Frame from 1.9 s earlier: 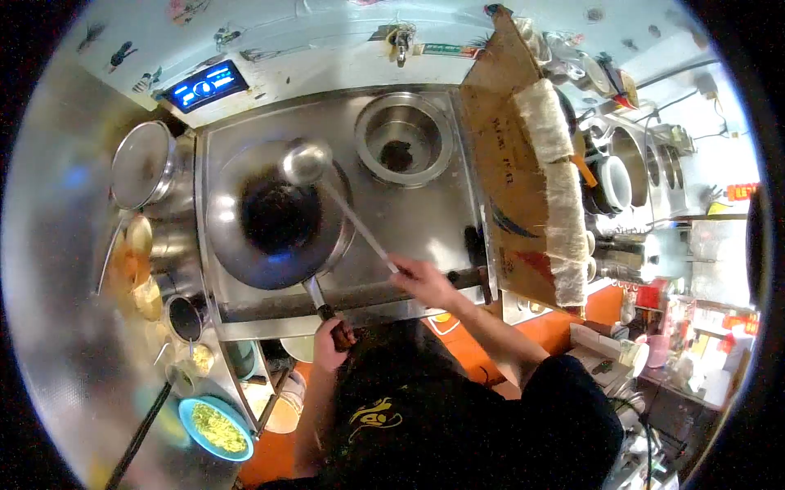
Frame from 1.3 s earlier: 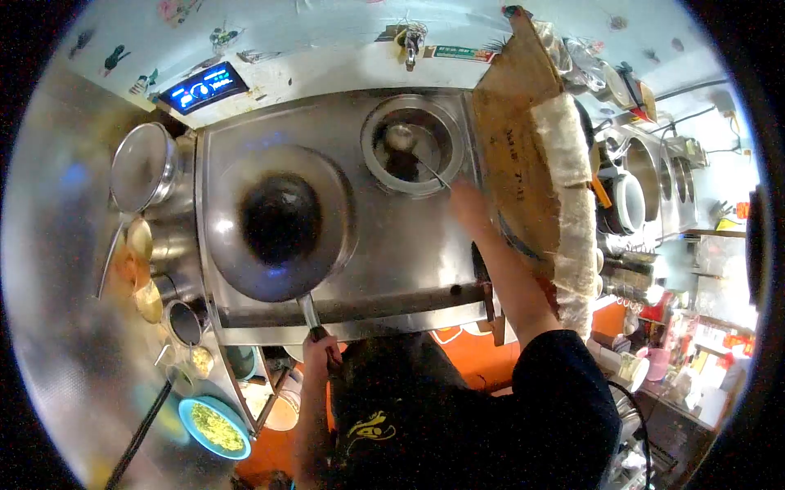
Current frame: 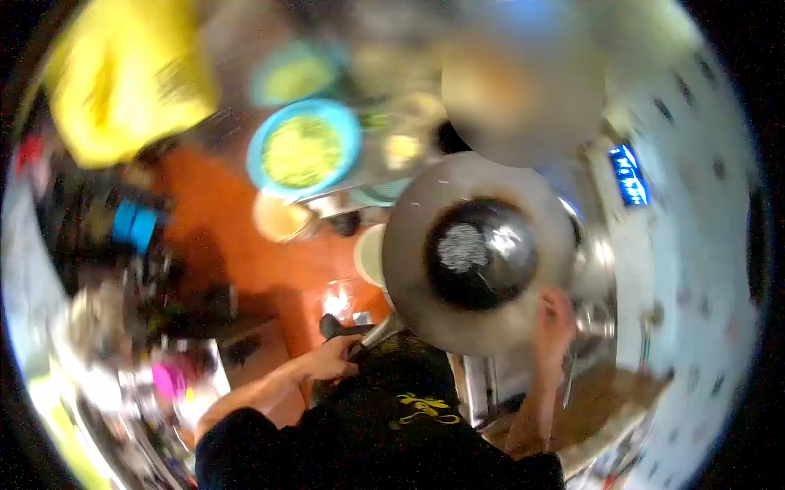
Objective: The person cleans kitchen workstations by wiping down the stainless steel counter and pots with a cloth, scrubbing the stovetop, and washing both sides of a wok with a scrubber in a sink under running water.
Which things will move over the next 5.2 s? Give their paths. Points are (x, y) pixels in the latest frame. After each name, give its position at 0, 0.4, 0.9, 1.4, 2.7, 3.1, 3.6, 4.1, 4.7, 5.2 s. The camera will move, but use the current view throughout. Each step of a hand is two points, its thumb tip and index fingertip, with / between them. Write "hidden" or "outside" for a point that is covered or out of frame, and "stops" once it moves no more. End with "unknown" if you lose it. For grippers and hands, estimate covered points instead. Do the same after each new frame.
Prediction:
wok with dark center: (478, 254) (236, 234) (148, 220) (136, 174) (173, 44) (167, 71) (182, 68) (183, 66) (178, 62) (177, 64)
steel wool scrubber: (461, 247) (280, 224) (178, 234) (157, 196) (172, 55) (163, 82) (177, 75) stops
round metal drain strainer: hidden hidden hidden hidden (217, 18) (238, 31) (230, 17) (237, 28) (229, 5) (232, 13)
left hand: (360, 370)/(371, 345) (228, 383)/(229, 360) (171, 305)/(170, 301) (136, 231)/(139, 230) (140, 76)/(143, 76) (139, 86)/(140, 91) (139, 89)/(142, 85) (143, 81)/(146, 85) (145, 77)/(144, 86) (151, 81)/(150, 89)
right hand: (543, 303)/(545, 294) (318, 258)/(318, 252) (187, 174)/(188, 173) (165, 136)/(166, 134) (216, 27)/(219, 27) (235, 44)/(242, 42) (239, 21)/(238, 22) (246, 34)/(245, 35) (234, 4)/(238, 3) (237, 16)/(240, 17)

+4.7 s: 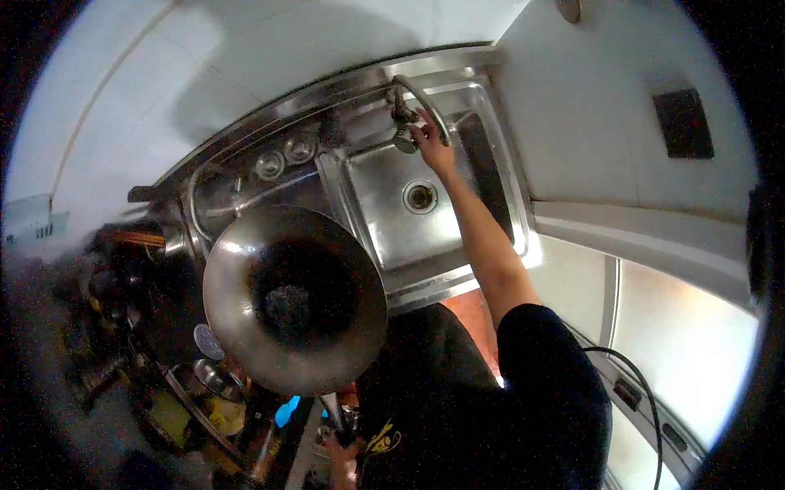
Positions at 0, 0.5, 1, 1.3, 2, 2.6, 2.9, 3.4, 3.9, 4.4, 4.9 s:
wok with dark center: (297, 296) (298, 300) (288, 299) (289, 289) (288, 280) (294, 281) (296, 273) (310, 279) stops
steel wool scrubber: (287, 309) (289, 314) (281, 307) (284, 298) (285, 288) (286, 291) (290, 283) (300, 289) stops
round metal drain strainer: (406, 140) (420, 169) (427, 169) (425, 163) (622, 144) (441, 159) (434, 164) (441, 161) (434, 162) (428, 169) (426, 165)
left hand: (353, 439)/(335, 430) (358, 427)/(341, 417) (356, 448)/(344, 424) (354, 424)/(335, 414) (343, 389)/(330, 381) (339, 413)/(328, 402) (339, 397)/(330, 385) (352, 421)/(344, 407) (356, 429)/(345, 411) (349, 424)/(345, 409) (346, 428)/(339, 416)
right hand: (413, 131)/(416, 120) (423, 167)/(424, 165) (436, 155)/(425, 162) (416, 184)/(422, 166) (647, 128)/(643, 115) (434, 171)/(435, 162) (441, 186)/(441, 179) (449, 184)/(443, 176) (445, 182)/(437, 172) (427, 166)/(427, 174) (431, 159)/(425, 169)

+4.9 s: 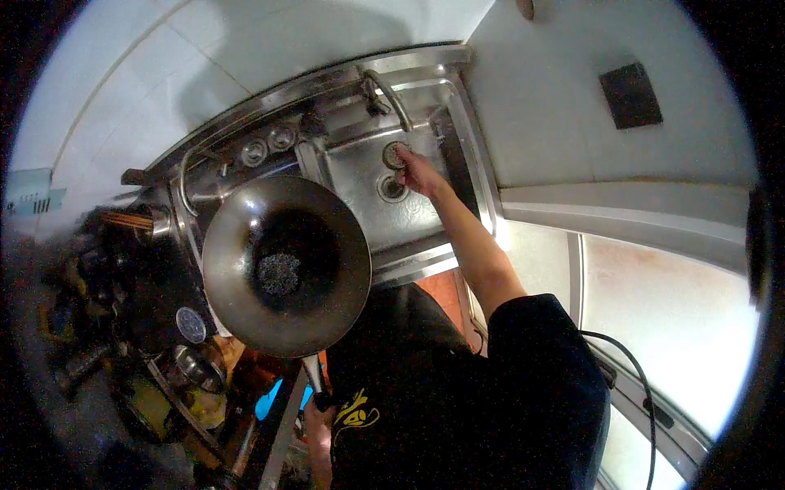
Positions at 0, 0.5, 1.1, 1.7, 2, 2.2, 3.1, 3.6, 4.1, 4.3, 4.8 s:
wok with dark center: (288, 265) (292, 263) (293, 261) (345, 226) (391, 215) (399, 207) (394, 189) (396, 190) (400, 185) (402, 184) (402, 193)
steel wool scrubber: (278, 272) (283, 270) (282, 268) (328, 225) (378, 211) (391, 201) (404, 183) (400, 135) (416, 138) (423, 193) (470, 209)
round metal drain strainer: (396, 154) (399, 155) (405, 159) (426, 91) stops
left hand: (322, 403)/(316, 393) (339, 401)/(331, 387) (317, 391)/(326, 382) (337, 379)/(322, 349) (352, 345)/(348, 329) (362, 310)/(359, 308) (365, 288)/(346, 274) (365, 285)/(352, 275) (364, 283)/(350, 272) (364, 283)/(350, 271) (380, 343)/(375, 335)
right hand: (400, 148)/(395, 158) (402, 165)/(400, 159) (410, 177)/(403, 170) (437, 111)/(436, 102) (452, 149)/(451, 147) (461, 166)/(459, 162) (401, 199)/(404, 186) (398, 128)/(394, 130) (413, 116)/(406, 116) (420, 174)/(419, 166) (480, 220)/(474, 212)

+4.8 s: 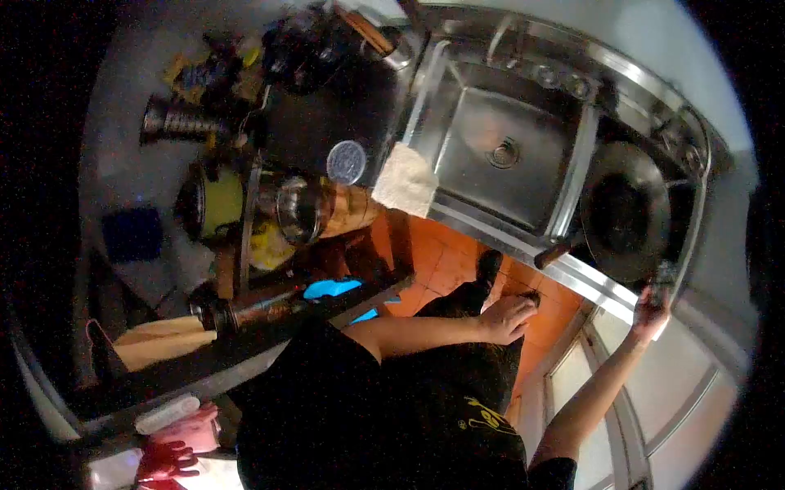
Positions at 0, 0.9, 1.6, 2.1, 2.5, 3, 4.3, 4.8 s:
steel wool scrubber: (662, 277) (597, 281) hidden hidden hidden (636, 318) (630, 214) (582, 205)
left hand: (526, 324)/(533, 311) (591, 264)/(603, 255) (595, 261)/(609, 259) (601, 260)/(612, 257) (555, 289)/(565, 284) (549, 256)/(553, 233) stops
right hand: (663, 292)/(662, 282) (598, 286)/(604, 279) (600, 278)/(604, 272) (601, 276)/(602, 271) (587, 300)/(596, 295) (639, 330)/(642, 313) (611, 230)/(615, 206) (575, 207)/(582, 191)

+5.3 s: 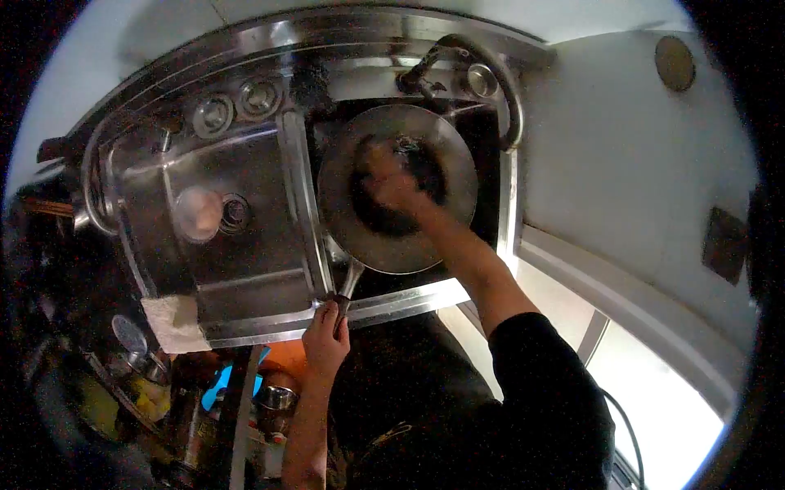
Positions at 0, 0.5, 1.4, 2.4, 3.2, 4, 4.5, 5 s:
steel wool scrubber: (374, 154) (401, 218) (380, 204) (394, 166) (439, 170) (336, 192) (449, 148) (456, 170)
right hand: (369, 190)/(370, 164) (398, 229)/(397, 203) (378, 210)/(381, 187) (382, 200)/(385, 175) (420, 197)/(421, 167) (337, 220)/(327, 187) (444, 180)/(433, 156) (454, 189)/(444, 169)

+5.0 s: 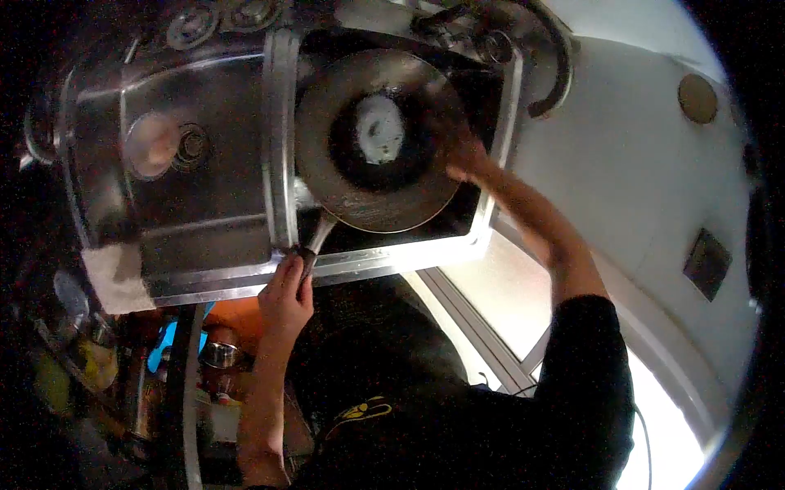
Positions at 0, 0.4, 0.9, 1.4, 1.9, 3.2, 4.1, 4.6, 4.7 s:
steel wool scrubber: (446, 130) (392, 198) (418, 159) (375, 99) (406, 132) (384, 170) (350, 135) (381, 170) (398, 132)
right hand: (440, 149)/(433, 126) (392, 209)/(391, 190) (406, 178)/(400, 156) (353, 115)/(368, 89) (391, 154)/(398, 128) (363, 189)/(362, 161) (341, 155)/(349, 130) (364, 191)/(369, 167) (377, 154)/(382, 126)

